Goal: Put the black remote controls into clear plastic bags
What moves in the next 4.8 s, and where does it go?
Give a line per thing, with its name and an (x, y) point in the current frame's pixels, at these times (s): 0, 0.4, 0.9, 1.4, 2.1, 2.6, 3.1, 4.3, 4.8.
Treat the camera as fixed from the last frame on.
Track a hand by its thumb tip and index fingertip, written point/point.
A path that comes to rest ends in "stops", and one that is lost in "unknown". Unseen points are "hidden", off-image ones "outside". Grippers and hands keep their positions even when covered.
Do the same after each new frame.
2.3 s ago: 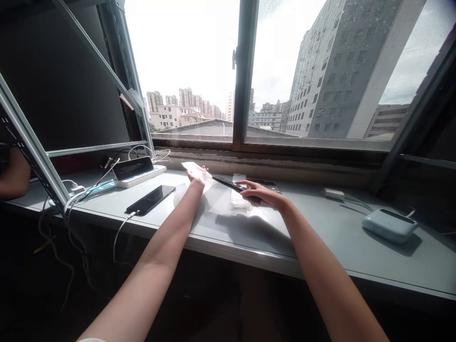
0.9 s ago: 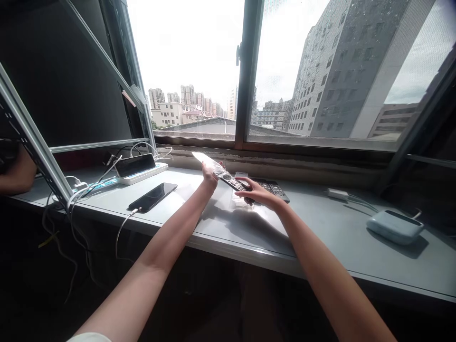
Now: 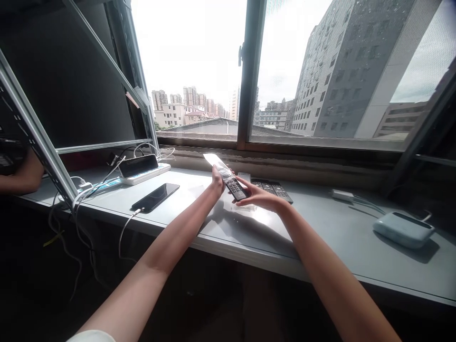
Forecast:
black remote control: (233, 185) (237, 176) (236, 175) (227, 182) (235, 178) (228, 180) (232, 179) hidden (216, 186)
clear plastic bag: (221, 170) (230, 168) (232, 170) (224, 178) (233, 176) (230, 180) (234, 180) hidden (218, 187)
left hand: (212, 165)/(227, 164) (223, 163)/(239, 164) (222, 161)/(237, 162) (209, 164)/(225, 162) (228, 163)/(237, 164) (211, 166)/(219, 166) (222, 165)/(229, 167) unknown
right hand: (236, 206)/(232, 176) (237, 191)/(242, 170) (237, 190)/(237, 175) (235, 199)/(227, 184) (243, 191)/(237, 174) (251, 195)/(233, 183) (253, 191)/(238, 176) (237, 196)/(235, 191) (239, 195)/(235, 193)

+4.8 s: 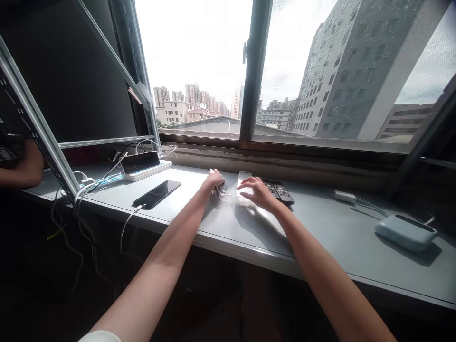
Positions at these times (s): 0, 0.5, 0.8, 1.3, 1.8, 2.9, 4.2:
black remote control: (217, 184) (216, 183) (214, 182) (211, 182) (210, 185) (210, 181) (209, 181)
clear plastic bag: (219, 185) (216, 182) (214, 181) (211, 181) (210, 185) (210, 180) (209, 180)
left hand: (222, 168)/(219, 168) (230, 173)/(229, 174) (226, 175)/(226, 176) (224, 191)/(226, 189) (222, 198)/(221, 178) (209, 184)/(214, 187) (206, 183)/(211, 185)
right hand: (240, 193)/(237, 191) (236, 204)/(234, 196) (238, 199)/(236, 198) (243, 199)/(239, 199) (245, 197)/(241, 200) stops

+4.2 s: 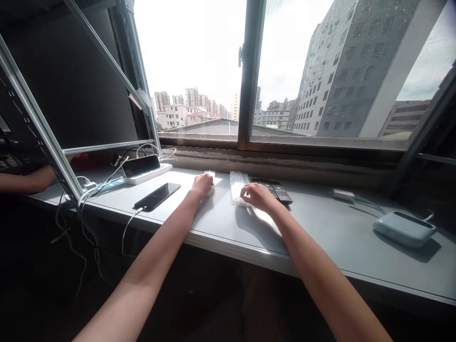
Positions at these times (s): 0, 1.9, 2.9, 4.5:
clear plastic bag: (239, 186) (228, 172) (226, 170) (261, 168)
left hand: (206, 185)/(210, 186) (212, 159)/(224, 160) (208, 159)/(221, 159) (239, 159)/(248, 165)
right hand: (245, 197)/(242, 200) (248, 184)/(241, 183) (249, 184)/(241, 181) (250, 181)/(244, 172)

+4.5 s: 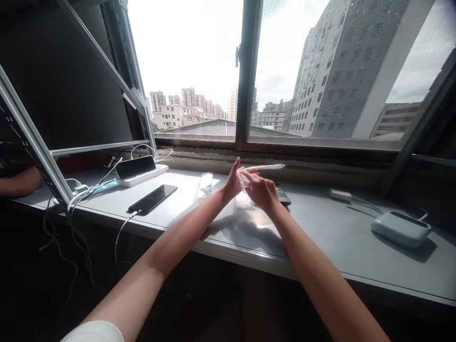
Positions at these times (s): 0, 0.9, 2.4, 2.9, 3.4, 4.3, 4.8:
clear plastic bag: (259, 169) (249, 171) (229, 176) (223, 176) (228, 173) (231, 171) (218, 167)
left hand: (236, 160)/(246, 166) (244, 170)/(240, 162) (210, 162)/(225, 161) unknown
right hand: (248, 183)/(242, 173) (250, 192)/(238, 175) (249, 188)/(239, 173) (252, 188)/(239, 173) (254, 186)/(242, 174) (251, 185)/(245, 169) (261, 184)/(261, 179)

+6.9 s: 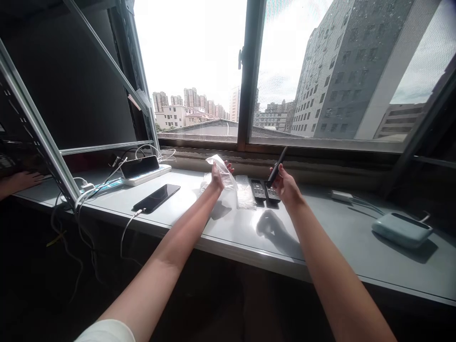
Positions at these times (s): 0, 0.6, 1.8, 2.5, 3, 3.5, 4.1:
black remote control: (277, 167) (279, 169) (275, 170) (244, 177) (234, 187) (237, 186) (240, 181)
clear plastic bag: (222, 171) (223, 170) (224, 170) (208, 170) (208, 171) (216, 166) (227, 168)
left hand: (213, 161)/(226, 160) (215, 161)/(228, 160) (217, 162)/(229, 161) (196, 164)/(209, 160) (198, 165)/(210, 161) (208, 161)/(222, 158) (223, 160)/(238, 162)
right hand: (279, 165)/(276, 168) (270, 174)/(277, 163) (280, 172)/(273, 173) (250, 184)/(259, 188) (244, 197)/(252, 198) (237, 195)/(244, 195) (236, 188)/(242, 174)

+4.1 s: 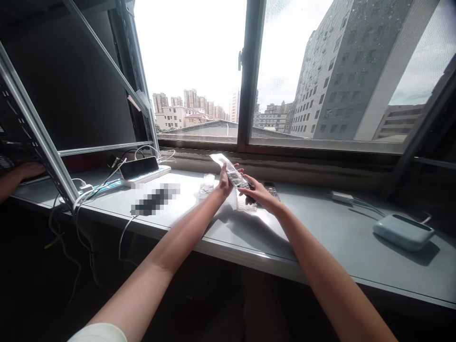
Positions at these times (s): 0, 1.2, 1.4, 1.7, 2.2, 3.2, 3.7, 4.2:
black remote control: (240, 182) (234, 187) (234, 183) (238, 176) (231, 178) (237, 179) (232, 182) (233, 182)
clear plastic bag: (227, 169) (226, 175) (228, 175) (235, 173) (231, 177) (236, 178) (232, 182) (234, 183)
left hand: (223, 161)/(238, 163) (224, 163)/(230, 160) (226, 163)/(232, 161) (237, 167)/(244, 163) (218, 164)/(230, 162) (225, 163)/(240, 165) (216, 168)/(231, 167) (225, 169)/(232, 167)
right hand: (236, 189)/(242, 176) (239, 205)/(230, 180) (237, 200)/(233, 179) (237, 191)/(246, 171) (237, 191)/(235, 179) (242, 192)/(235, 180) (236, 198)/(232, 189) (241, 198)/(236, 188)

